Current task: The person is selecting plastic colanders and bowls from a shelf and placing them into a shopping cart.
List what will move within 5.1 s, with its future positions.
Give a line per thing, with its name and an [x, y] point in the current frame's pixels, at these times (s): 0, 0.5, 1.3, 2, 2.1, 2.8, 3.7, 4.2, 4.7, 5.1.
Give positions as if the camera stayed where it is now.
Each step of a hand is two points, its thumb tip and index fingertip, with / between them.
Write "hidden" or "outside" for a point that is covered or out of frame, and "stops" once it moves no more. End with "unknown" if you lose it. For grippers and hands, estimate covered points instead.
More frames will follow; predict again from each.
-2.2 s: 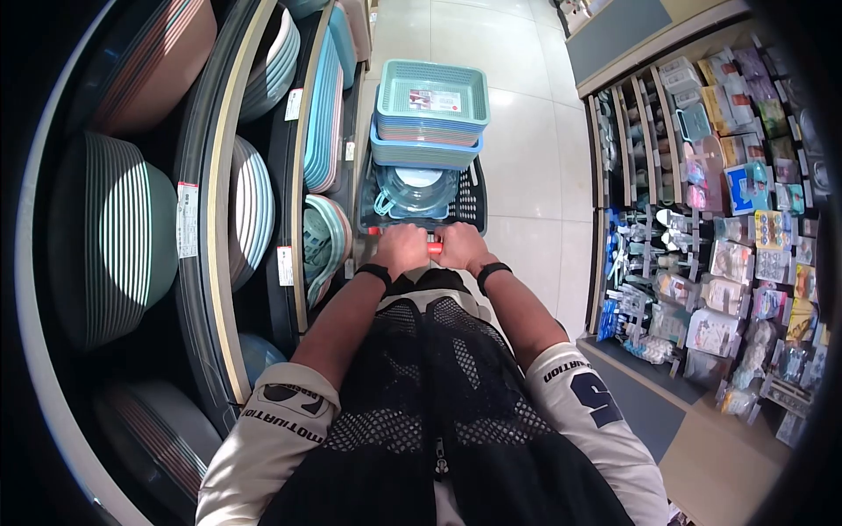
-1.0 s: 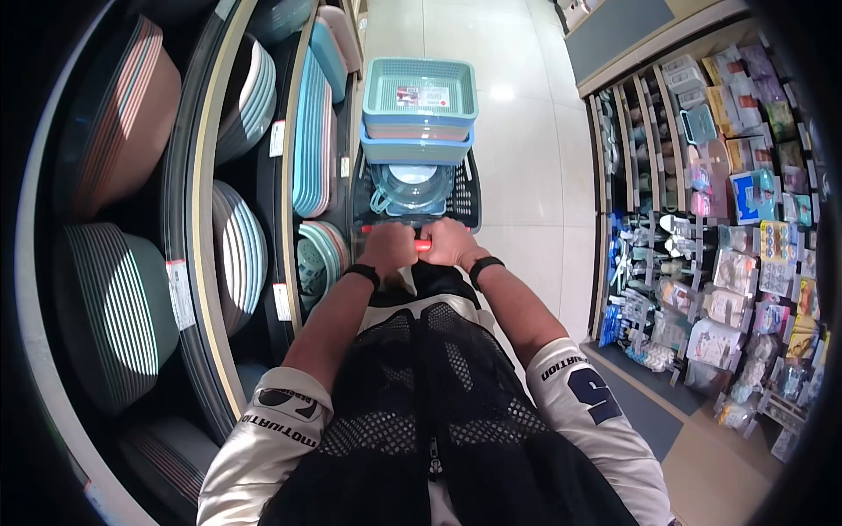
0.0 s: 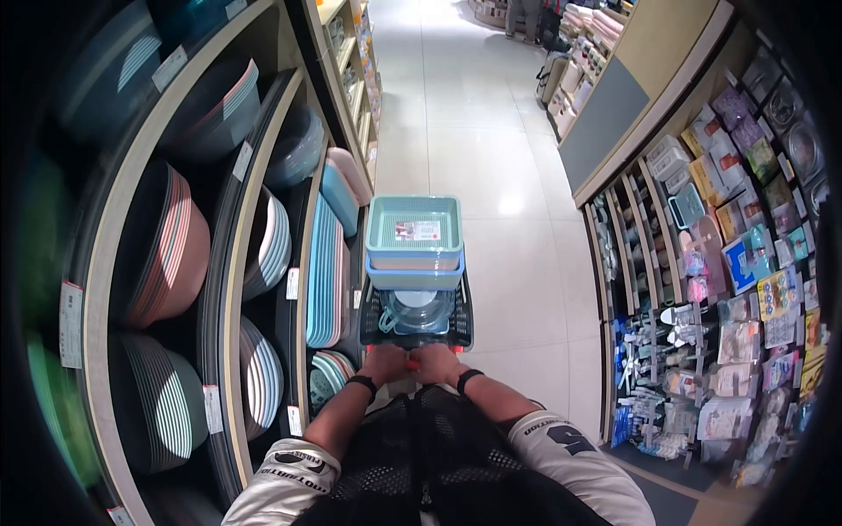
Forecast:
black shopping cart with red handle: [417, 306] [416, 296] [418, 281] [419, 273] [419, 271] [420, 252] [413, 222] [412, 211] [413, 197] [414, 187]
left hand: [405, 369]/[398, 365] [405, 357]/[399, 354] [406, 340]/[399, 338] [405, 330]/[399, 327] [405, 327]/[398, 323] [406, 311]/[399, 308] [405, 276]/[401, 274] [406, 262]/[403, 261] [407, 247]/[404, 246] [410, 235]/[407, 233]
right hand: [411, 372]/[415, 362] [413, 363]/[415, 350] [414, 341]/[417, 333] [413, 331]/[418, 324] [413, 328]/[417, 321] [416, 309]/[418, 304] [414, 276]/[420, 270] [415, 263]/[421, 259] [415, 249]/[420, 244] [418, 236]/[424, 233]

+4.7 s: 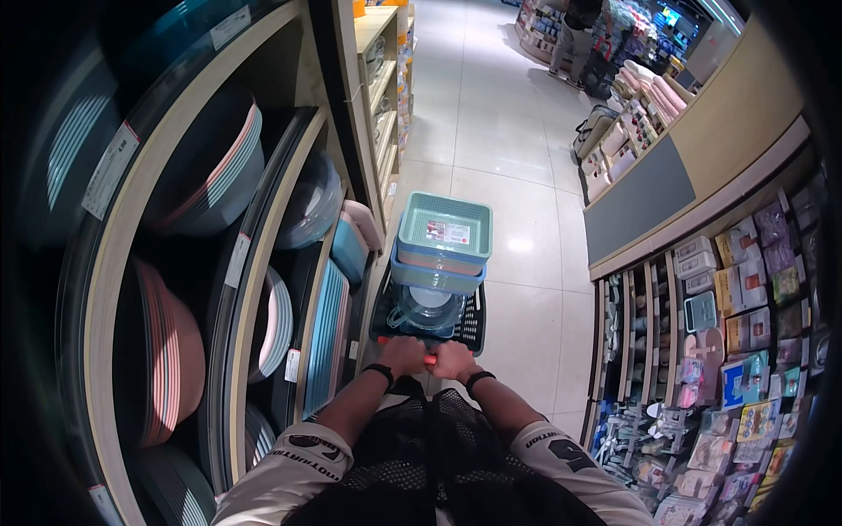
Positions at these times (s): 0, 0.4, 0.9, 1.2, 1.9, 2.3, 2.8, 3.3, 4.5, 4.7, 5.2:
black shopping cart with red handle: [433, 304] [436, 291] [438, 278] [439, 275] [445, 263] [451, 252] [462, 238] [463, 239] [462, 224] [459, 221] [455, 222]
left hand: [419, 362]/[415, 358] [424, 348]/[420, 343] [426, 334]/[423, 328] [426, 332]/[423, 327] [431, 323]/[424, 317] [432, 312]/[424, 306] [431, 296]/[425, 290] [426, 295]/[421, 289] [429, 277]/[424, 273] stops
right hand: [427, 365]/[432, 357] [431, 352]/[438, 345] [435, 338]/[443, 332] [435, 335]/[443, 328] [437, 325]/[446, 319] [437, 312]/[446, 307] [440, 296]/[447, 293] [441, 292]/[445, 289] [439, 275]/[446, 271] stops

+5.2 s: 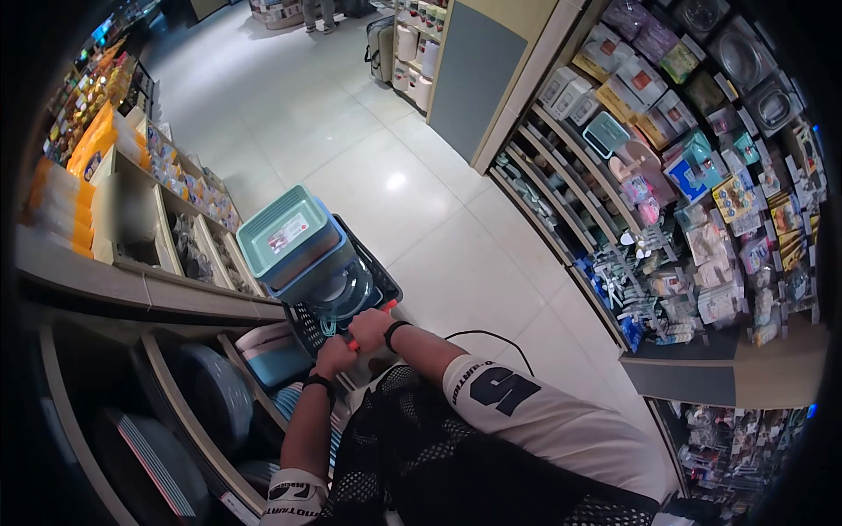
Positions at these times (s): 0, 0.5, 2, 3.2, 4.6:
black shopping cart with red handle: [330, 287] [332, 289] [332, 294] [284, 243] [262, 222]
left hand: [358, 349]/[348, 350] [358, 351]/[350, 347] [358, 357]/[352, 357] [313, 296]/[310, 297] [291, 258]/[288, 259]
right hand: [365, 347]/[366, 337] [364, 348]/[365, 338] [365, 347]/[366, 342] [321, 289]/[326, 284] [297, 254]/[303, 249]

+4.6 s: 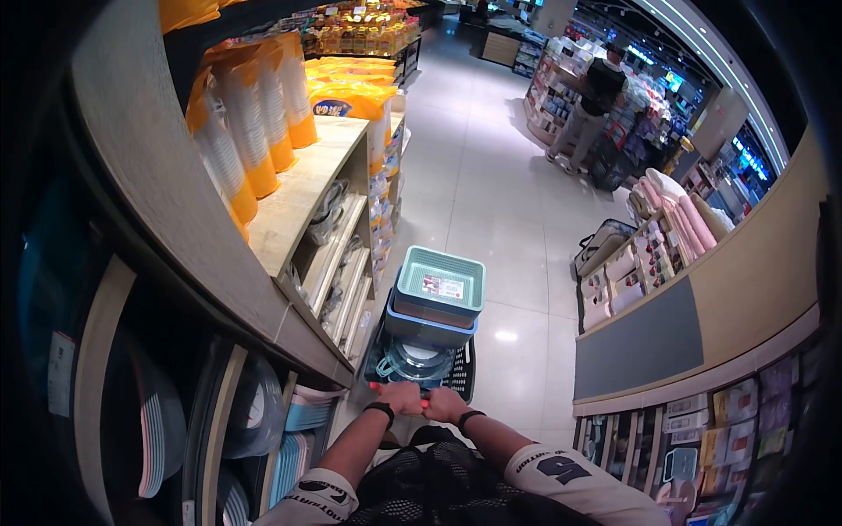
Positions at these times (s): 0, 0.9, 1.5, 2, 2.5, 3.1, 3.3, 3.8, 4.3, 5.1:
black shopping cart with red handle: [421, 352] [437, 341] [444, 344] [440, 353] [444, 376] [454, 407] [456, 412] [463, 412] [464, 402] [462, 398]
left hand: [416, 408]/[410, 400] [421, 399]/[411, 393] [430, 410]/[423, 406] [450, 416]/[440, 415] [462, 429]/[453, 427] [488, 443]/[478, 442] [496, 444]/[486, 443] [510, 438]/[501, 441] [520, 430]/[512, 435] [524, 410]/[516, 414]
right hand: [422, 408]/[428, 404] [428, 399]/[424, 393] [441, 407]/[438, 402] [454, 414]/[449, 407] [466, 424]/[460, 418] [493, 439]/[484, 433] [499, 438]/[490, 433] [513, 431]/[504, 429] [528, 418]/[519, 422] [529, 397]/[522, 401]

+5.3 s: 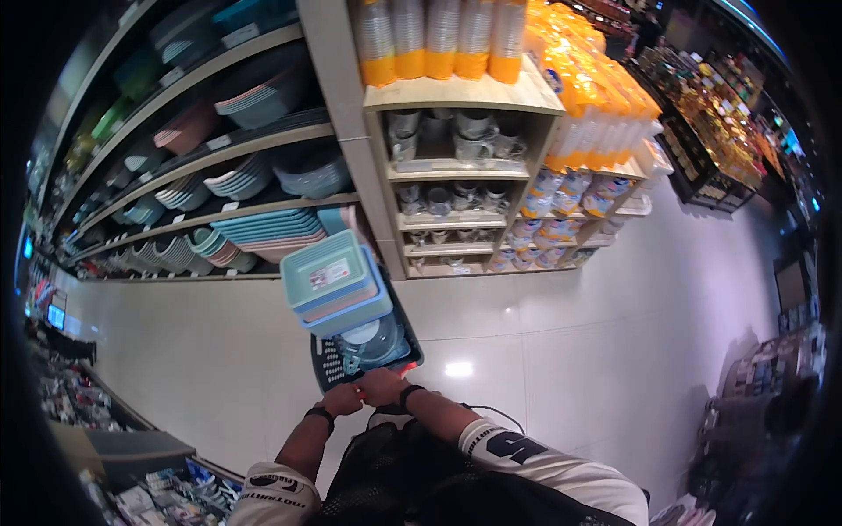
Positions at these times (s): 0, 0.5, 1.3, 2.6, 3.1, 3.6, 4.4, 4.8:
black shopping cart with red handle: [360, 334] [353, 324] [325, 299] [284, 280] [281, 283] [276, 281] [270, 282] [268, 284]
left hand: [356, 402]/[354, 400] [365, 390]/[360, 389] [364, 348]/[353, 351] [324, 311]/[322, 316] [320, 309]/[319, 314] [319, 305]/[318, 310] [312, 297]/[314, 304] [314, 291]/[312, 303]
right hand: [370, 397]/[365, 392] [371, 384]/[369, 377] [360, 344]/[359, 337] [324, 299]/[322, 298] [322, 292]/[320, 293] [316, 289]/[315, 289] stops

